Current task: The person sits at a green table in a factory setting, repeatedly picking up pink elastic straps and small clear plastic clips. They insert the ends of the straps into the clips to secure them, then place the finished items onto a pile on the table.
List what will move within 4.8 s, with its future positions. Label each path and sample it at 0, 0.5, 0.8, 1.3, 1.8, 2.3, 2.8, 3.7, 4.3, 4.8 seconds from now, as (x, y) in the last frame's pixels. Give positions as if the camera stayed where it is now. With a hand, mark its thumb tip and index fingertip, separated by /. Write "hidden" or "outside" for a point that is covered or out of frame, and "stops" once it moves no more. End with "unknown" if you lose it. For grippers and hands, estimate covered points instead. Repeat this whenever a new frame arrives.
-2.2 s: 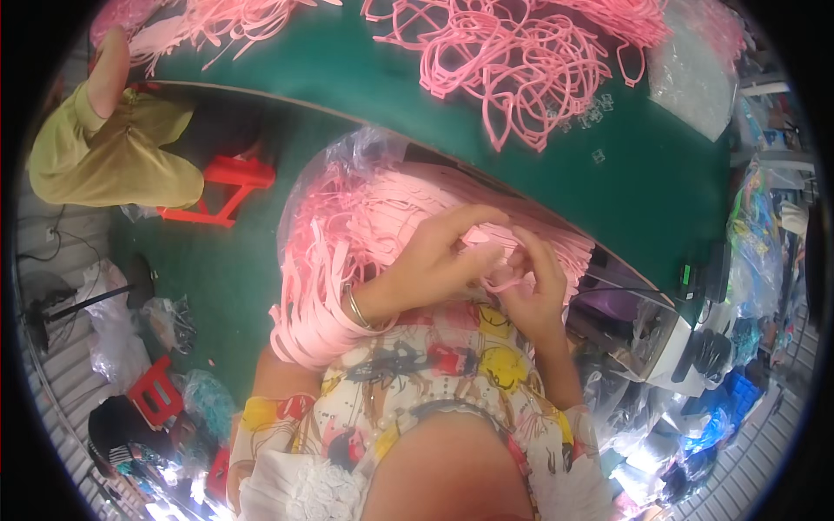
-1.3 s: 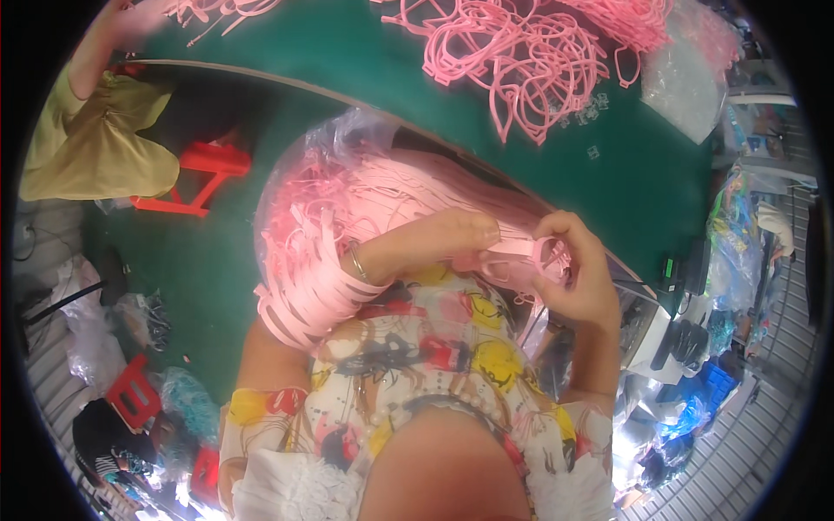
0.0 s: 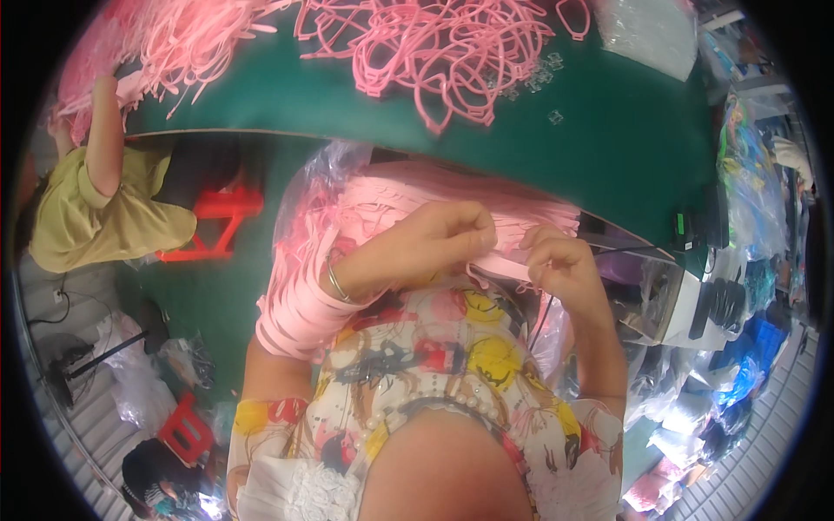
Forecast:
light pink elastic strap: (508, 262) (518, 258) (517, 258) (520, 268) (517, 282) (529, 283) (508, 289) (486, 277) (483, 274) (471, 281)
small clear plastic clip: (555, 117) (555, 117) (553, 149) (546, 206) (527, 272) hidden hidden hidden hidden hidden
left hand: (491, 241)/(488, 248) (504, 223)/(510, 218) (548, 126)/(560, 111) (542, 207)/(543, 201) (511, 265)/(519, 260) (495, 300)/(520, 286) (492, 292)/(514, 287) (483, 282)/(485, 284) (480, 282)/(478, 275) (461, 279)/(455, 291)
right hand: (532, 274)/(532, 275) (529, 271)/(533, 271) (532, 273)/(533, 271) (537, 283)/(540, 279) (531, 286)/(537, 282) (524, 292)/(523, 288) (518, 288)/(514, 292) (492, 275)/(492, 276) (489, 276)/(490, 274) (480, 281)/(487, 280)

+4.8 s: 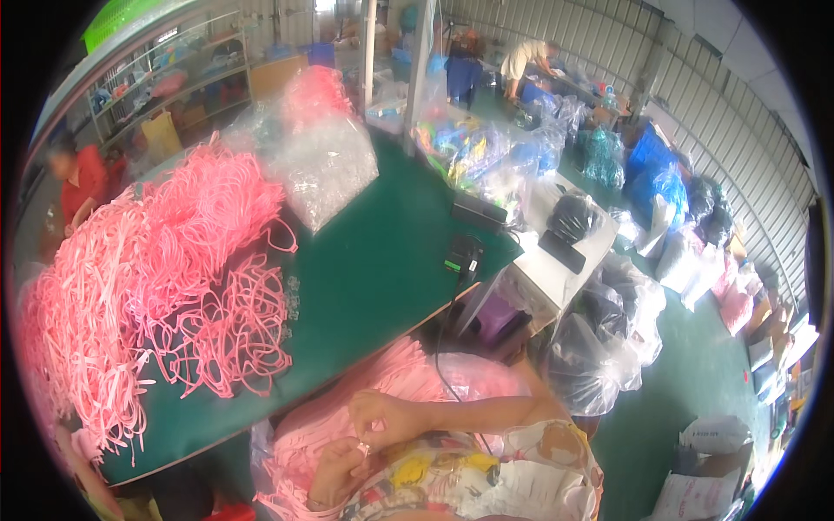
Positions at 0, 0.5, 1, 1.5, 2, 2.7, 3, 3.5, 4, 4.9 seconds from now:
light pink elastic strap: (364, 445) (363, 435) (362, 417) (352, 423) (351, 423) (351, 447) (364, 424) (304, 436) hidden hidden
left hand: (358, 450)/(366, 458) (358, 441)/(367, 444) (350, 428)/(347, 419) (345, 425)/(353, 422) (346, 429)/(350, 425) (355, 449)/(366, 444) (355, 440)/(353, 440) (300, 438)/(308, 428) (325, 431)/(335, 413) (314, 378)/(314, 362)
right hand: (366, 441)/(370, 437) (368, 447)/(359, 434) (361, 428)/(350, 412) (363, 421)/(352, 409) (359, 423)/(350, 414) (361, 448)/(353, 446) (363, 440)/(354, 435) (339, 446)/(327, 428) (290, 510)/(293, 510) (280, 284)/(278, 280)

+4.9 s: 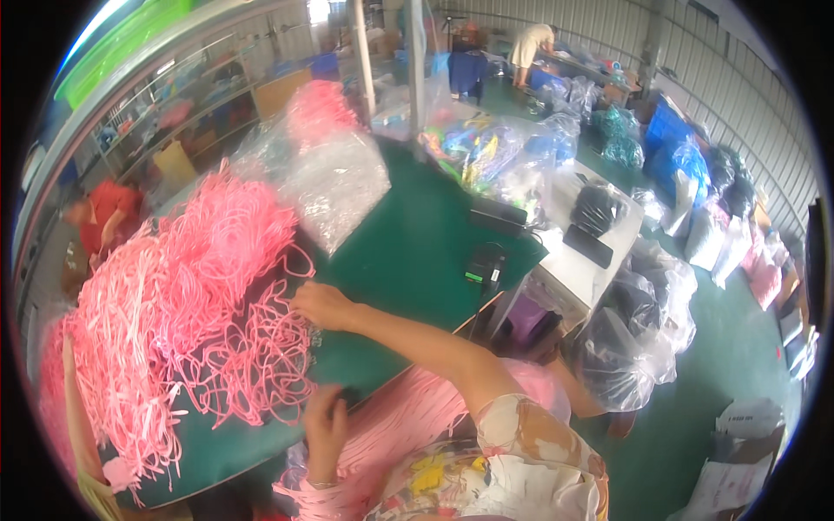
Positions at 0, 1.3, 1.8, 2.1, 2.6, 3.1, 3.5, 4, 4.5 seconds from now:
small bunch of pink strap loops: (281, 313) (348, 302) (347, 298) (339, 298) (346, 301) stops
pink elastic strap: hidden hidden hidden hidden hidden (378, 474) (387, 466) (412, 438) (391, 460)
left hand: (340, 405)/(338, 390) (348, 364)/(335, 339) (365, 363)/(353, 335) (343, 380)/(327, 361) (330, 467)/(325, 459) (365, 479)/(365, 472) (378, 470)/(379, 463) (401, 450)/(403, 451) (379, 459)/(381, 459)
right hand: (298, 312)/(297, 309) (358, 307)/(359, 302) (349, 294)/(348, 295) (362, 305)/(357, 302) (431, 390)/(428, 384) (445, 404)/(436, 399) (443, 415)/(436, 408) (418, 434)/(409, 424) (422, 439)/(408, 441)

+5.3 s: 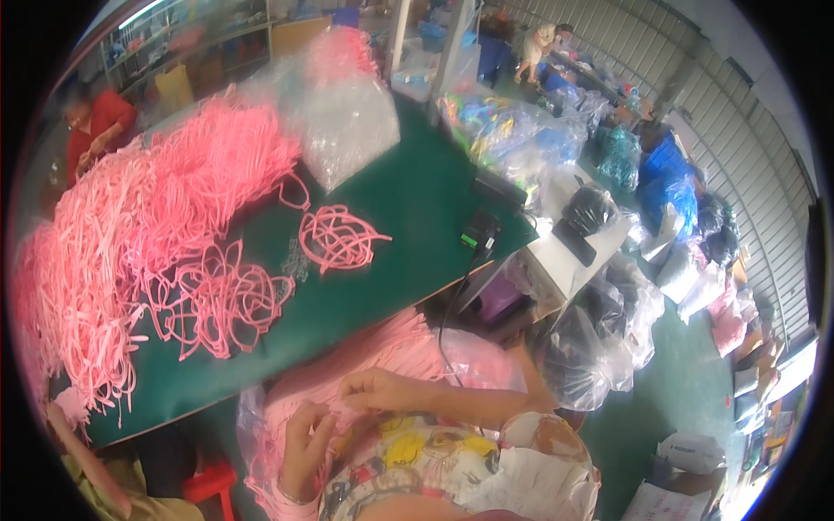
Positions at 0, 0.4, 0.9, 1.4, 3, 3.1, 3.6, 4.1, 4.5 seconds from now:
pink elastic strap: (336, 410) (346, 409) (345, 416) (347, 416) (354, 404) (354, 413) (355, 409) (339, 405) (337, 406)
left hand: (335, 424)/(337, 419) (340, 414)/(342, 413) (338, 422)/(340, 422) (342, 427)/(348, 425) (343, 413)/(351, 412) (342, 417)/(350, 416) (341, 411)/(348, 409) (336, 405)/(338, 403) (337, 404)/(344, 399)

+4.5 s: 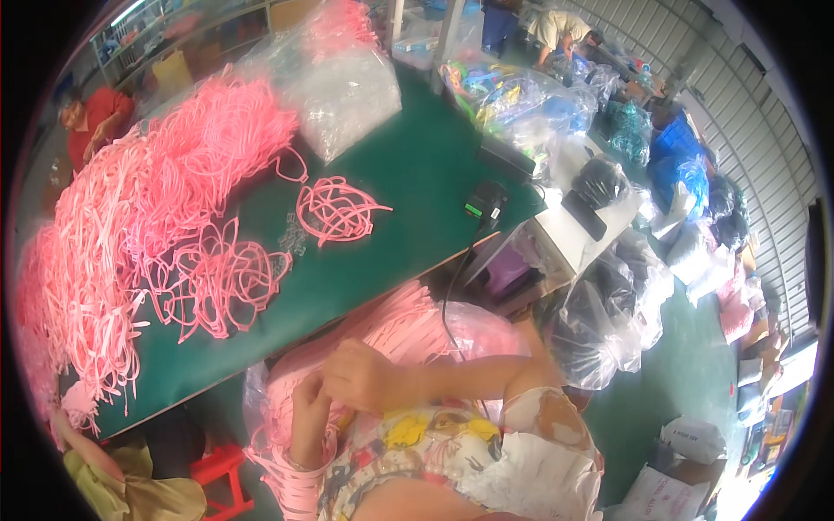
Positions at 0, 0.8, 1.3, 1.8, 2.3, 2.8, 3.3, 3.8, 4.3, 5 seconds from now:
pink elastic strap: (337, 385) (332, 388) (338, 393) (342, 389) (335, 395) (339, 399) (341, 399) (342, 403) (353, 398) (338, 388)
small clear plastic clip: hidden hidden hidden hidden hidden hidden hidden hidden (307, 243) (335, 378)
left hand: (337, 382)/(344, 377) (324, 407)/(327, 396) (330, 412)/(337, 405) (334, 400)/(342, 405) (318, 406)/(326, 416) (325, 416)/(330, 421) (330, 416)/(332, 424) (333, 418)/(336, 424) (348, 412)/(349, 414) (337, 398)/(342, 401)
right hand: (341, 391)/(337, 383) (330, 374)/(336, 380) (337, 382)/(343, 385) (344, 375)/(345, 377) (341, 373)/(340, 379) (351, 374)/(341, 383) (350, 382)/(342, 384) (354, 392)/(348, 386) (319, 261)/(311, 249) (335, 379)/(327, 375)

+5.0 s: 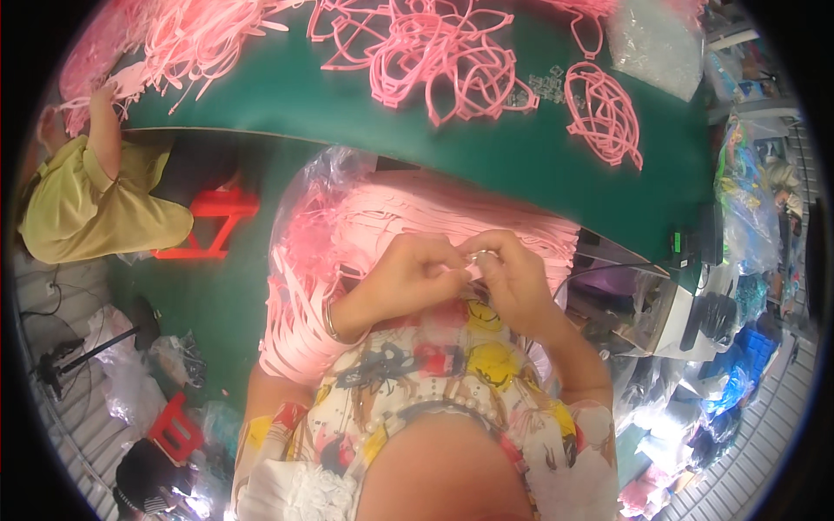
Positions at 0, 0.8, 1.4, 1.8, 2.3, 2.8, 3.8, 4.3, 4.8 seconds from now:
pink elastic strap: (472, 268) (460, 277) (454, 292) (466, 278) (455, 268) (457, 251) (459, 278) (433, 273) (432, 246)
small clear plastic clip: (480, 257) (457, 267) (459, 266) (460, 266) (461, 265) (459, 250) (459, 277) (442, 261) (499, 250)
left hand: (462, 279)/(458, 281) (447, 282)/(444, 284) (435, 292)/(436, 299) (444, 283)/(454, 269) (447, 280)/(451, 258) (456, 251)/(455, 247) (446, 284)/(445, 278) (428, 250)/(434, 271) (428, 237)/(427, 234)
right hand: (479, 258)/(473, 246) (472, 276)/(472, 270) (475, 306)/(461, 291) (477, 270)/(472, 268) (471, 271)/(465, 270) (468, 260)/(472, 255) (460, 263)/(461, 282) (450, 264)/(450, 257) (444, 264)/(437, 253)

